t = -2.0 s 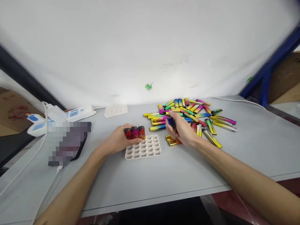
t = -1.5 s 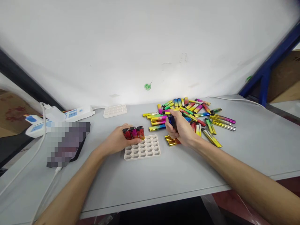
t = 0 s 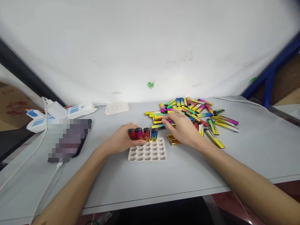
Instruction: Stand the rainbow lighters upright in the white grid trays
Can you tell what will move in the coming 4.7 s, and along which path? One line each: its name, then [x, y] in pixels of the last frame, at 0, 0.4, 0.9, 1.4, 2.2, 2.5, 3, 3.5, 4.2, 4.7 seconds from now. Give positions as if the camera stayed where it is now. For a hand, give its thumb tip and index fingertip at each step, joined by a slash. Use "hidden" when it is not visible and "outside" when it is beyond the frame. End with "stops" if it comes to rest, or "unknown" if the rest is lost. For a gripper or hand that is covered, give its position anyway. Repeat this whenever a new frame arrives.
white grid tray: [147, 150] [144, 145] [143, 144] [143, 144] [143, 144] [143, 143] [146, 145] stops
blue-gold lighter: [158, 126] [163, 126] [171, 114] [176, 117] [178, 119] [175, 116] [160, 124] [158, 129] [159, 126] [159, 126]
red-gold lighter: [176, 142] [176, 142] [176, 142] [176, 142] [176, 142] [176, 142] [176, 142] [176, 142] [186, 137] [172, 112]
left hand: [147, 141]/[136, 139] [145, 137]/[133, 135] [144, 136]/[132, 135] [144, 136]/[132, 134] [143, 135]/[133, 134] [144, 135]/[133, 134] [145, 136]/[135, 136] [146, 137]/[134, 136] [142, 139]/[133, 134] [143, 137]/[134, 135]
right hand: [163, 121]/[163, 125] [165, 128]/[163, 124] [168, 113]/[172, 115] [178, 102]/[176, 124] [174, 109]/[179, 125] [174, 106]/[170, 122] [159, 123]/[163, 120] [160, 128]/[163, 126] [186, 139]/[185, 140] [169, 105]/[174, 109]

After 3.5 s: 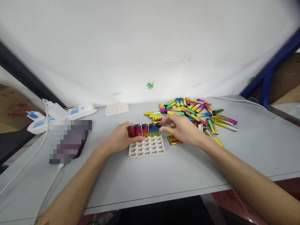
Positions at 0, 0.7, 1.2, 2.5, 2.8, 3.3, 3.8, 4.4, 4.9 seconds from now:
red-gold lighter: [177, 142] [186, 138] [171, 113] [178, 119] [176, 118] [144, 134] [135, 134] stops
left hand: [146, 137]/[134, 136] [142, 140]/[133, 135] [144, 138]/[135, 136] [144, 133]/[135, 132] [144, 134]/[135, 134] [137, 140]/[133, 139] [137, 140]/[134, 137] [139, 140]/[135, 135] [140, 140]/[136, 135]
right hand: [160, 128]/[163, 127] [186, 139]/[185, 140] [169, 106]/[174, 110] [175, 108]/[180, 124] [177, 105]/[174, 122] [141, 136]/[143, 131] [134, 136]/[135, 130] [183, 139]/[184, 136] [177, 132]/[180, 130]

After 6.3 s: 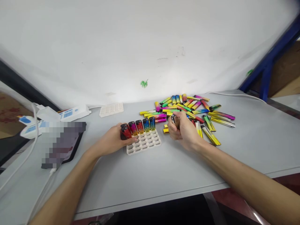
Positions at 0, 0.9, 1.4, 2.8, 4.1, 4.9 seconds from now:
silver-gold lighter: [176, 122] [145, 131] [138, 134] [135, 133] stops
pink-gold lighter: hidden hidden [174, 127] [168, 127] [184, 119] [173, 121]
right hand: [171, 112]/[179, 127] [144, 135]/[147, 127] [138, 134]/[136, 132] [168, 126]/[172, 127] [180, 108]/[186, 125] [168, 116]/[172, 125]

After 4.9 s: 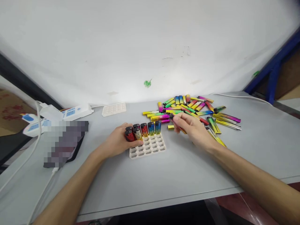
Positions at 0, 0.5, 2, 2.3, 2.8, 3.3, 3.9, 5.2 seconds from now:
white grid tray: [147, 145] [155, 153] [152, 149] [147, 145] [146, 145] [147, 145] [146, 145] [150, 148]
pink-gold lighter: [177, 122] [157, 138] [144, 136] stops
blue-gold lighter: [183, 129] [183, 129] [183, 129] [179, 128] [176, 123] [182, 124] [185, 127] [164, 133]
left hand: [144, 141]/[135, 138] [152, 148]/[142, 143] [149, 145]/[140, 141] [144, 141]/[135, 135] [144, 141]/[135, 136] [144, 141]/[134, 135] [144, 141]/[135, 135] [146, 143]/[138, 139]
right hand: [173, 117]/[176, 127] [159, 142]/[160, 137] [178, 118]/[183, 127] [182, 129]/[182, 128] [174, 121]/[175, 121] [179, 119]/[179, 123] [179, 117]/[188, 136] [164, 136]/[168, 132]

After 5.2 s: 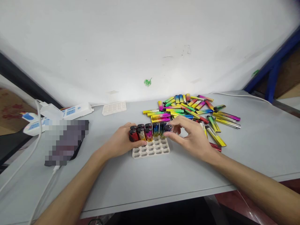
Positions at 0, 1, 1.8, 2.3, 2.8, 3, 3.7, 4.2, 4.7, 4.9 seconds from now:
blue-gold lighter: [165, 131] [154, 132] stops
right hand: [164, 134]/[168, 130] [166, 128]/[177, 138] [187, 119]/[187, 118] [182, 128]/[184, 125] [180, 114]/[181, 117] [179, 117]/[177, 118] [180, 110]/[173, 123] [183, 106]/[180, 127] [181, 107]/[181, 120] [185, 105]/[187, 127]

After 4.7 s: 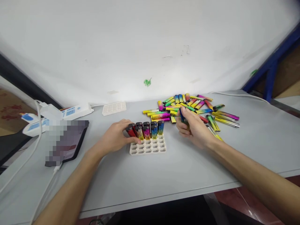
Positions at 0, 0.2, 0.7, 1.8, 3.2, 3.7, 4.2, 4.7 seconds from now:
white grid tray: [148, 144] [148, 144] [148, 144] [149, 145] [157, 136] stops
blue-gold lighter: [184, 119] [186, 119] [187, 120] [167, 128] [168, 123] stops
red-gold lighter: hidden hidden hidden hidden [205, 134] [199, 104] [206, 94] [198, 107]
left hand: [143, 139]/[134, 136] [142, 138]/[135, 136] [144, 140]/[135, 135] [145, 141]/[137, 134] [138, 153]/[132, 138] [146, 147]/[139, 131] [140, 145]/[136, 130] [142, 147]/[135, 131]
right hand: [181, 107]/[181, 119] [185, 105]/[187, 127] [183, 107]/[189, 127] [166, 129]/[171, 129] [199, 136]/[194, 129] [194, 90]/[189, 99] [199, 90]/[193, 90] [196, 91]/[182, 109]

